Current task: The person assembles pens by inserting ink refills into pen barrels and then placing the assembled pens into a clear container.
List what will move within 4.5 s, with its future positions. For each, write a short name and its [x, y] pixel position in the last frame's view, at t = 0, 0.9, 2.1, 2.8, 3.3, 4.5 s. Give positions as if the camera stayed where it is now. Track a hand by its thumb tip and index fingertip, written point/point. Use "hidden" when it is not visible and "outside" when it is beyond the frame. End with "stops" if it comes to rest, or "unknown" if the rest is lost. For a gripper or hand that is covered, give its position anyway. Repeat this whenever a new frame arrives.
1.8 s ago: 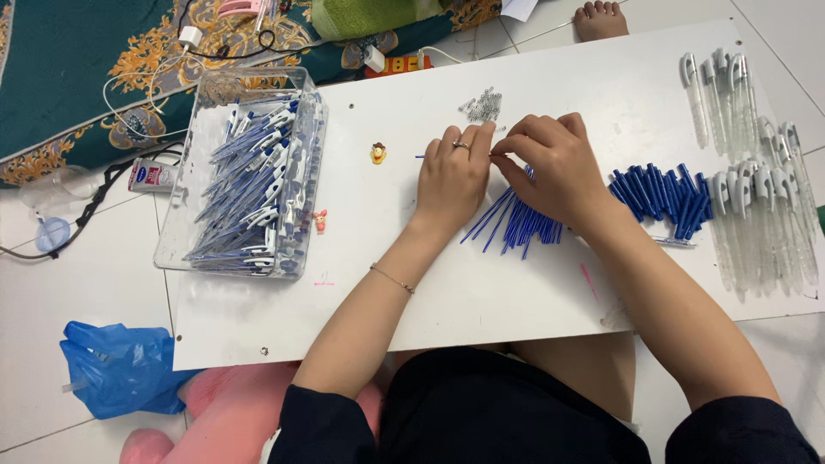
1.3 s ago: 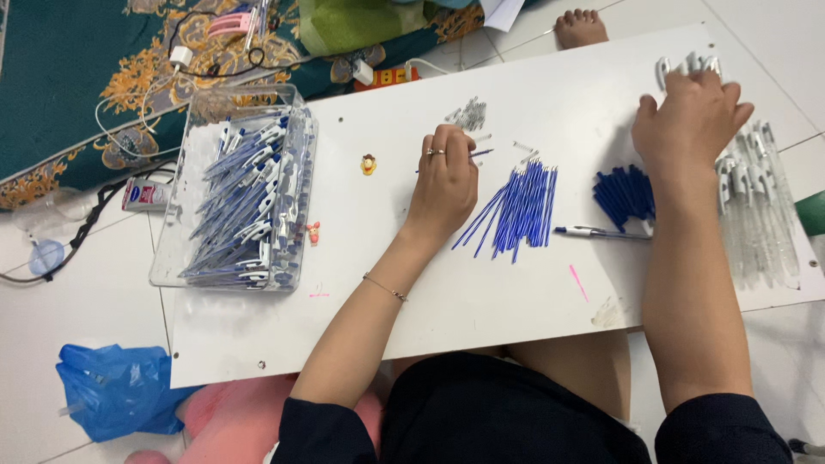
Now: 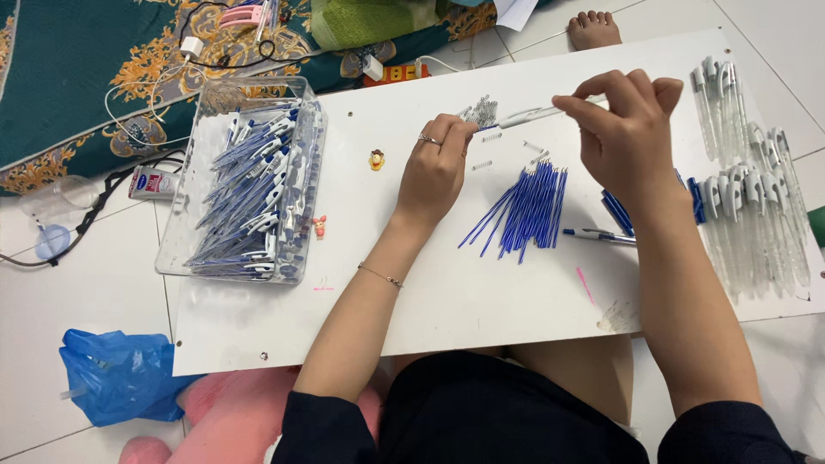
clear pen barrel with white clip: [549, 111] [467, 139] [490, 161] [491, 165] [483, 160] hidden
blue pen plunger: hidden hidden [549, 143] [528, 159] [537, 144] hidden
left hand: [466, 132]/[474, 129] [471, 134]/[477, 126] [503, 164]/[506, 149] [499, 166]/[502, 154] [494, 159]/[497, 143] [443, 153]/[425, 121]
right hand: [602, 101]/[552, 106] [597, 150]/[588, 150] [547, 146]/[540, 143] [526, 158]/[515, 147] [545, 145]/[544, 136] [542, 153]/[537, 141]

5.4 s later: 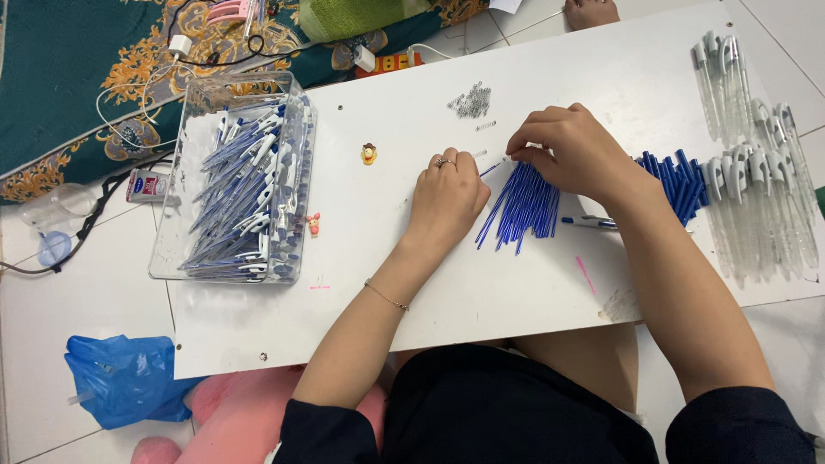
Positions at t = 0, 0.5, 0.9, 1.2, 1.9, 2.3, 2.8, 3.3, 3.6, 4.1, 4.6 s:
blue ink refill: [485, 173] [487, 150] [481, 127] [479, 129] [473, 133] [476, 133] hidden hidden hidden hidden hidden
clear pen barrel with white clip: hidden hidden hidden hidden [531, 110] [528, 112] [521, 129] [514, 148] [490, 133] [475, 134] [467, 136]
blue pen plunger: hidden hidden hidden hidden hidden hidden hidden hidden hidden [572, 99] [541, 123]
left hand: [472, 179]/[467, 179] [476, 159]/[479, 149] [447, 155]/[473, 126] [456, 148]/[474, 128] [474, 137]/[473, 137] [474, 137]/[473, 137] [530, 186]/[525, 143] [503, 164]/[510, 155] [488, 153]/[488, 136] [475, 146]/[476, 132] [458, 138]/[457, 150]
right hand: [515, 153]/[513, 155] [492, 154]/[492, 136] [666, 99]/[709, 82] [660, 97]/[694, 105] [531, 109]/[526, 112] [536, 108]/[526, 111] [501, 150]/[505, 152] [569, 148]/[584, 138] [588, 196]/[612, 192] [597, 84]/[597, 87] [570, 112]/[571, 110]

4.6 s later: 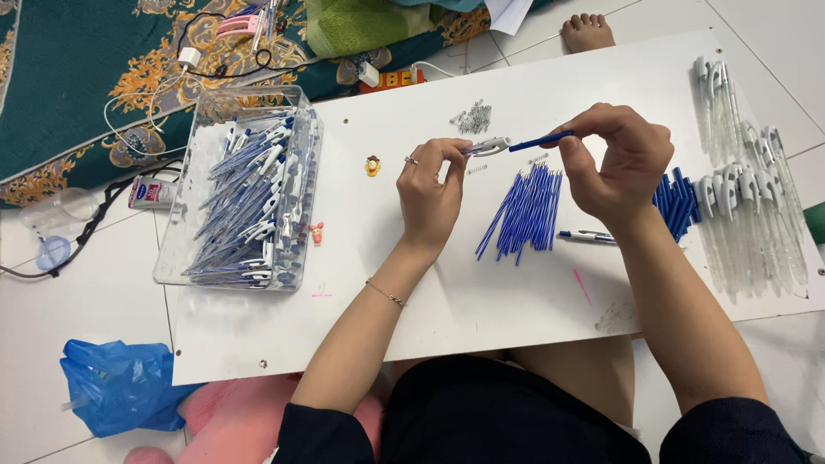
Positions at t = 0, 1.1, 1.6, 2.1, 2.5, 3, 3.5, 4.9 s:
blue pen plunger: [540, 140] [534, 142] [525, 142] [516, 145] [518, 147] [517, 148] [518, 145] hidden
left hand: [460, 152]/[460, 164] [455, 151]/[462, 167] [446, 151]/[458, 161] [439, 152]/[460, 156] [442, 154]/[460, 157] [453, 144]/[458, 166] [449, 135]/[455, 153] [476, 172]/[472, 168]
right hand: [568, 131]/[569, 129] [568, 140]/[552, 146] [552, 141]/[543, 152] [543, 144]/[528, 155] [542, 144]/[528, 157] [523, 144]/[510, 142] [527, 141]/[517, 139] [522, 192]/[511, 183]

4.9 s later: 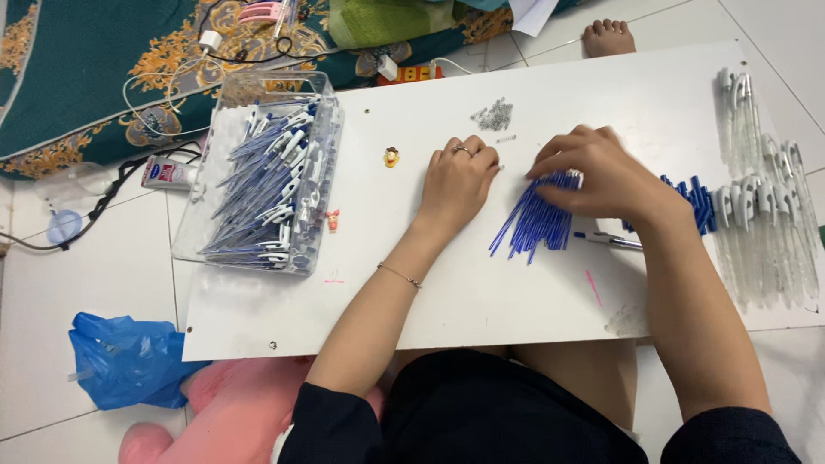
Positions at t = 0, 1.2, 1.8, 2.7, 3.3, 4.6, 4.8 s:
blue ink refill: hidden [534, 137] [531, 138] [439, 108] [444, 109] hidden hidden
clear pen barrel with white clip: hidden hidden hidden [555, 135] [530, 148] [495, 156] [501, 157]
left hand: [496, 169]/[492, 165] [513, 159]/[524, 153] [514, 166]/[517, 163] [469, 122]/[470, 111] [474, 128]/[475, 118] [507, 158]/[519, 138] [515, 160]/[520, 138]
right hand: [542, 192]/[532, 182] [526, 151]/[526, 150] [737, 125]/[758, 121] [558, 140]/[552, 134] [533, 149]/[528, 145] [628, 192]/[635, 195] [618, 170]/[622, 181]

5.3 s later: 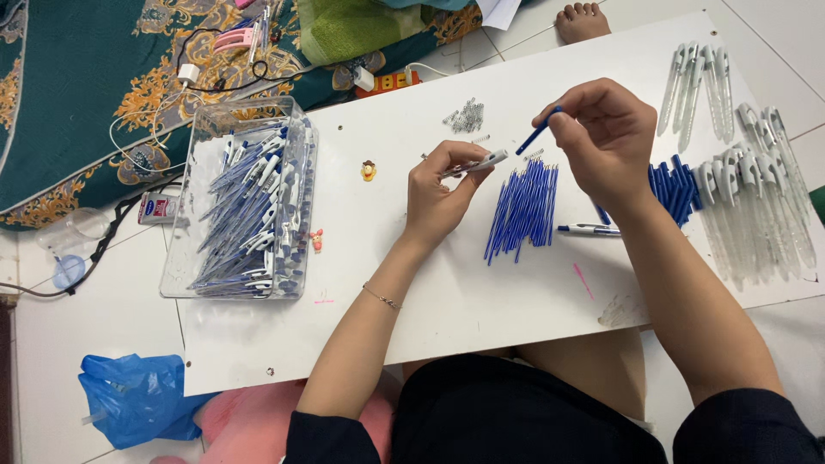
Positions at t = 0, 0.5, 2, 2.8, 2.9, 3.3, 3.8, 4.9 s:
clear pen barrel with white clip: [467, 168] [460, 159] [442, 162] [222, 171] hidden hidden hidden hidden
blue pen plunger: [538, 131] [529, 133] [494, 151] hidden hidden hidden hidden hidden
small metal spring: hidden hidden [477, 140] [477, 140] [477, 140] [477, 140] [478, 155] [501, 144]
left hand: [488, 166]/[482, 158] [471, 157]/[465, 170] [462, 155]/[451, 156] [255, 176]/[259, 163] [257, 173]/[257, 153] [466, 147]/[472, 134] [470, 158]/[467, 159] [491, 149]/[494, 151]
right hand: [554, 112]/[557, 113] [544, 117]/[547, 105] [497, 145]/[501, 143] [500, 146]/[490, 142] [510, 143]/[496, 142] [545, 170]/[529, 164] [526, 191]/[522, 192] [533, 116]/[531, 109]

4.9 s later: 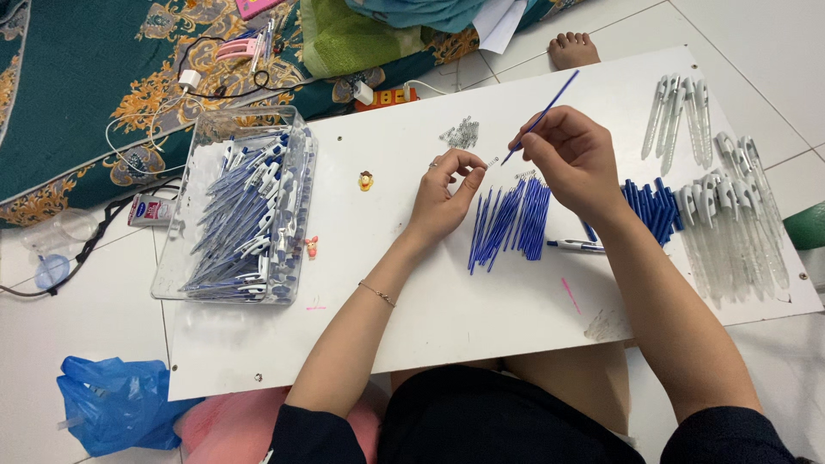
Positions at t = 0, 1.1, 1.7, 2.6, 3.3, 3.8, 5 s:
blue ink refill: [540, 116] [476, 140] [450, 126] [374, 123] [370, 123] [377, 114] hidden
clear pen barrel with white clip: [654, 117] [654, 117] [612, 120] [470, 144] [457, 151] [432, 163] [455, 176]
blue pen plunger: [588, 229] [588, 229] [588, 229] hidden hidden hidden [520, 148]
left hand: [482, 167]/[485, 169] [489, 172]/[488, 168] [474, 159]/[477, 150] [412, 132]/[412, 122] [404, 131]/[409, 115] [414, 138]/[428, 107] [473, 166]/[467, 178]
right hand: [523, 137]/[521, 131] [490, 175]/[482, 151] [624, 136]/[630, 139] [504, 151]/[507, 150] [484, 168]/[486, 166] [473, 188]/[473, 179] [529, 145]/[532, 126]

